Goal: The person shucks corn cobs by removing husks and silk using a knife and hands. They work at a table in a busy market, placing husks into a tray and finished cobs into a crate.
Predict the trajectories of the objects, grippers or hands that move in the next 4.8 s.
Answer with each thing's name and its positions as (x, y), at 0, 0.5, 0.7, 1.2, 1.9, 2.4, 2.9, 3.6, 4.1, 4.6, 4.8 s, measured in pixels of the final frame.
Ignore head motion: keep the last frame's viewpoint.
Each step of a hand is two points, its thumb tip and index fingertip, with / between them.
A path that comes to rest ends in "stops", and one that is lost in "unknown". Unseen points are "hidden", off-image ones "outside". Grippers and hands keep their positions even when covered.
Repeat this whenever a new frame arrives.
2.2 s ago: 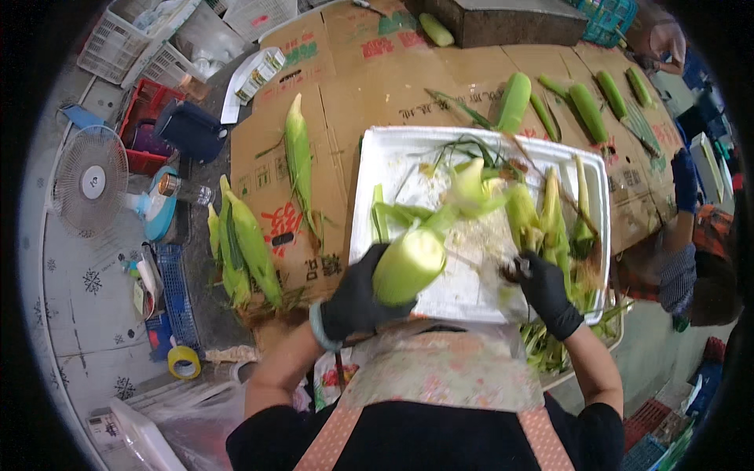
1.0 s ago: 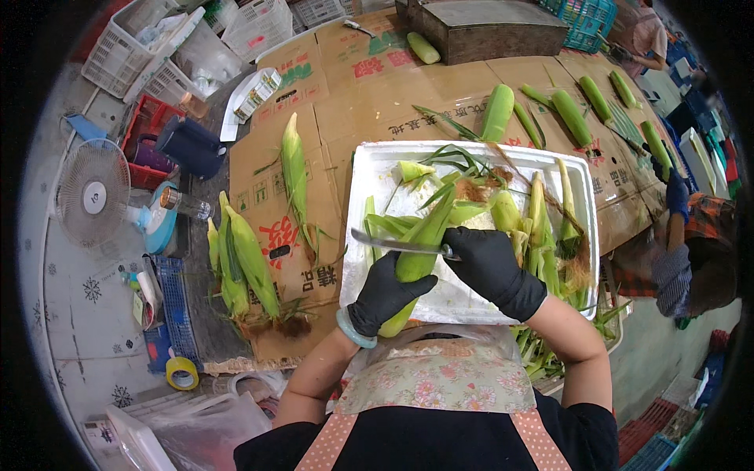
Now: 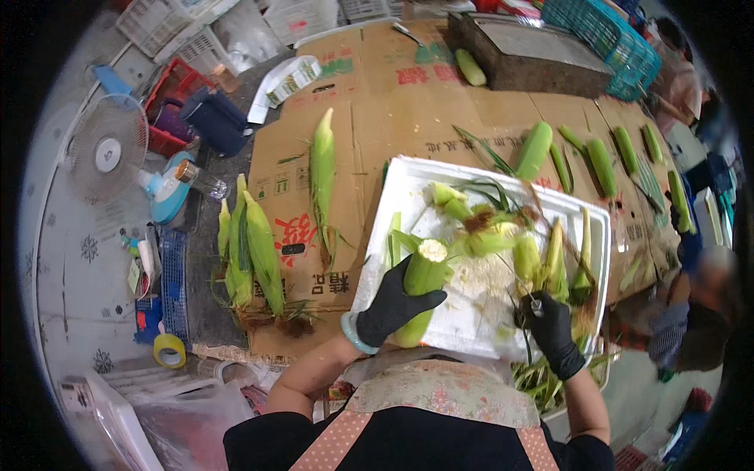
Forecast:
curved knife: (534, 306) (556, 205) (536, 205) (428, 269) (434, 239) (474, 237) (521, 235) (438, 289) (474, 284) (480, 263) (519, 211)
green corn cob: (421, 288) (534, 184) (558, 144) (585, 124) stops
green corn cob: (322, 171) (322, 171) (327, 161) (331, 186) (432, 250) (416, 327) (449, 252) (424, 283) (441, 299) (454, 271) (495, 223)
left hand: (444, 297)/(437, 263) (380, 187)/(367, 172) (341, 173)/(318, 157) (332, 197)/(338, 190) (426, 305)/(420, 264) (409, 356)/(417, 307) (424, 256)/(449, 212) (438, 304)/(434, 279) (446, 336)/(436, 298) (433, 257)/(431, 233) (402, 246)/(391, 219)
right hand: (527, 305)/(531, 290) (548, 220)/(530, 206) (513, 214)/(502, 203) (457, 286)/(458, 272) (461, 260)/(465, 250) (501, 303)/(502, 292) (488, 270)/(479, 251) (474, 300)/(473, 280) (484, 288)/(481, 277) (466, 305)/(464, 284) (510, 239)/(496, 226)

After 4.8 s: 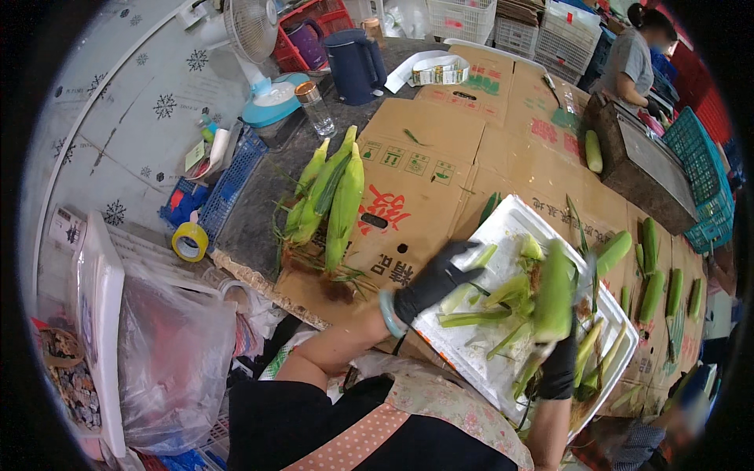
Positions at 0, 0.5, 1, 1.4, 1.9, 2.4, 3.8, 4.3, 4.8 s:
curved knife: (582, 294) (565, 294) (563, 273) (535, 335) (487, 318) (482, 341) (538, 295) (501, 301) (510, 357)
green corn cob: (554, 294) (636, 251) stops
green corn cob: (345, 206) (345, 207) (488, 311) (489, 315) (490, 322) (480, 349) (480, 319) (471, 319) (475, 357)
left hand: (478, 273)/(480, 246) (355, 226)/(342, 207) (471, 315)/(477, 315) (489, 341)/(499, 308) (481, 357)/(493, 316) (469, 383)/(488, 343) (508, 318)/(518, 301) (498, 340)/(505, 319) (485, 383)/(502, 352)
right hand: (564, 314)/(556, 297) (543, 307)/(536, 293) (527, 287)/(532, 283) (524, 338)/(538, 319) (510, 331)/(519, 322) (504, 365)/(513, 357) (508, 331)/(525, 310) (527, 326)/(532, 316) (529, 375)/(537, 361)

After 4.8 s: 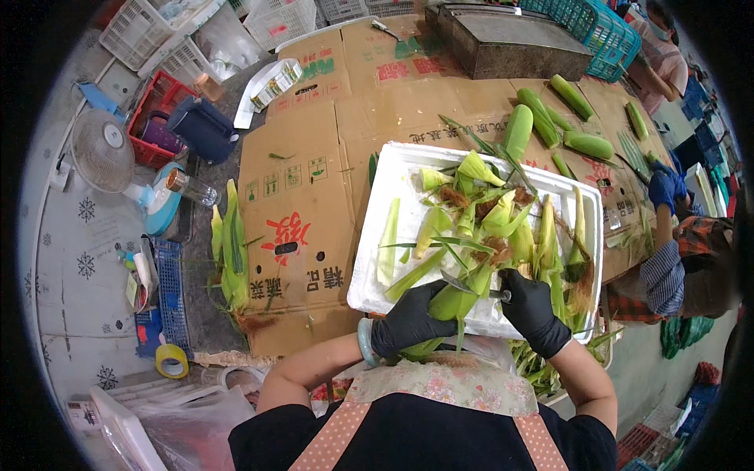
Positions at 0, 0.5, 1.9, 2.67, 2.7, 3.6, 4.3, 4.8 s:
curved knife: (474, 288) (536, 286) hidden (445, 255) (445, 255) (427, 268) stops
green corn cob: (448, 306) (397, 267) (560, 96) stops
long-stalked green corn cob: (233, 250) (233, 250) (338, 212) (429, 234) (430, 235) (398, 258) stops
left hand: (457, 329)/(457, 292) (410, 276)/(404, 249) (350, 238)/(336, 208) (419, 261)/(410, 234) (419, 262)/(410, 236) (379, 289)/(373, 254) (380, 292)/(374, 256) (391, 301)/(380, 265)
right hand: (504, 293)/(502, 276) (531, 290)/(534, 279) (483, 283)/(488, 278) (470, 257)/(474, 253) (473, 258)/(474, 255) (440, 288)/(448, 283) (437, 288)/(442, 277) (433, 278)/(436, 274)

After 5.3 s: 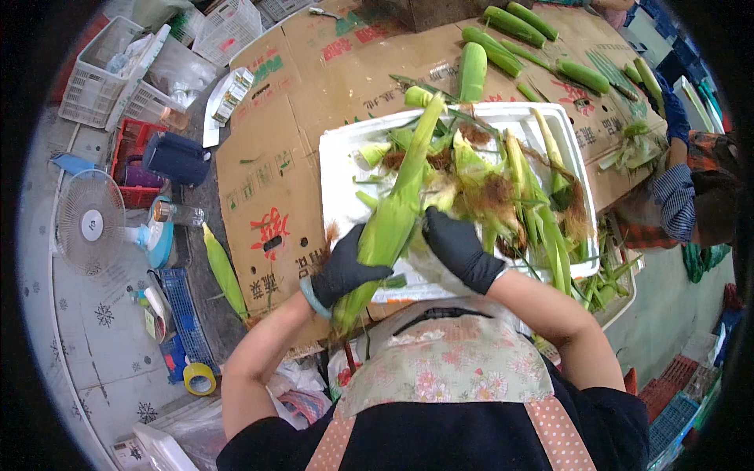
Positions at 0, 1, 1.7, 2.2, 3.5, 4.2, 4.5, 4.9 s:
curved knife: hidden hidden (544, 183) (462, 96) (387, 204) (407, 226) (520, 252) (440, 176)
long-stalked green corn cob: (386, 233) (434, 224) (415, 201) (386, 213) (387, 240) (398, 253) (375, 251) (366, 240)
left hand: (390, 272)/(382, 224) (433, 262)/(437, 212) (407, 221)/(411, 167) (363, 228)/(350, 197) (399, 263)/(398, 209) (423, 258)/(416, 223) (400, 255)/(397, 216) (386, 253)/(375, 206)
right hand: (431, 229)/(432, 222) (478, 217)/(484, 208) (536, 214)/(539, 210) (453, 104)/(461, 90) (432, 224)/(428, 206) (454, 228)/(448, 210) (513, 245)/(521, 235) (434, 233)/(445, 189)

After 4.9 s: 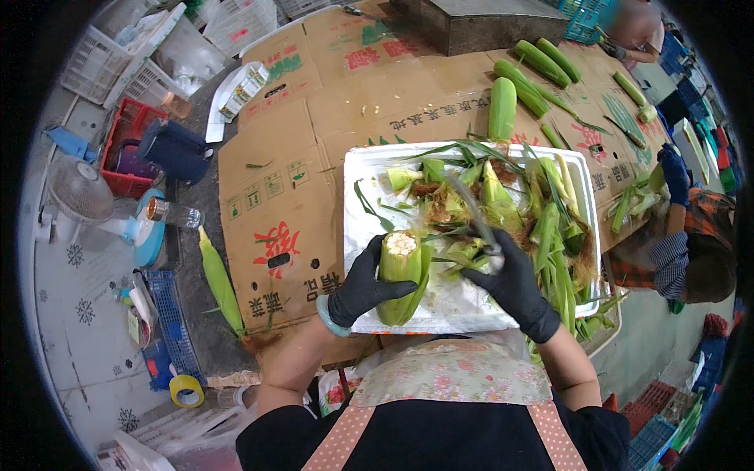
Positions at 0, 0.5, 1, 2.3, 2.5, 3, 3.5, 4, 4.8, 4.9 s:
curved knife: (476, 218) (456, 218) (482, 212) (437, 100) hidden hidden hidden (480, 193) (420, 237) (417, 239)
long-stalked green corn cob: (401, 277) (390, 272) (401, 241) (425, 168) (438, 170) (547, 124) (557, 142) stops
green corn cob: (220, 283) (220, 283) (220, 283) (220, 283) (220, 283) (216, 275) (226, 206) (440, 291) (411, 289) (413, 289)
left hand: (413, 288)/(402, 237) (390, 260)/(376, 239) (357, 217)/(378, 198) (259, 176)/(261, 169) (363, 225)/(366, 204) (233, 283)/(218, 283) (255, 215)/(249, 184) (417, 250)/(422, 213) (443, 278)/(432, 242) (445, 281)/(436, 243)
right hand: (464, 273)/(478, 231) (432, 259)/(435, 255) (463, 262)/(478, 221) (421, 133)/(432, 122) (440, 143)/(458, 124) (541, 153)/(537, 134) (490, 237)/(501, 214) (455, 215)/(451, 215) (461, 264)/(465, 252) (457, 262)/(462, 250)

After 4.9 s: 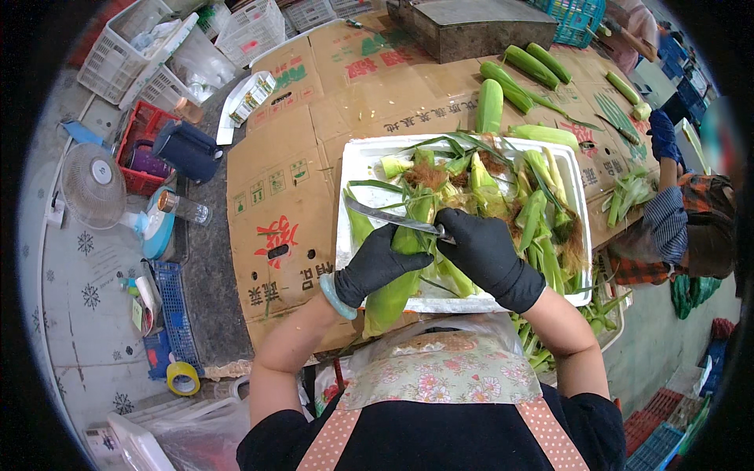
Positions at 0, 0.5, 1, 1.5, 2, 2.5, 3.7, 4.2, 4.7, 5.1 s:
curved knife: (401, 220) (416, 244) (513, 220) (555, 208) (523, 123) (422, 225) (506, 196) (506, 207) hidden hidden
green corn cob: (398, 268) (413, 283) (397, 266) (423, 210) (443, 253) (421, 240) (475, 198) (476, 203) (462, 202) (454, 200)
left hand: (429, 262)/(422, 228) (444, 267)/(435, 234) (425, 248)/(419, 224) (301, 183)/(346, 161) (441, 283)/(456, 257) (435, 263)/(434, 235) (477, 223)/(464, 191) (475, 224)/(466, 196) (461, 228)/(450, 201) (458, 225)/(450, 191)
right hand: (440, 242)/(444, 231) (458, 246)/(450, 225) (510, 250)/(509, 238) (532, 209)/(525, 200) (488, 149)/(480, 148) (459, 245)/(455, 225) (522, 229)/(528, 219) (519, 228)/(520, 217) (492, 222)/(495, 214) (481, 217)/(485, 212)

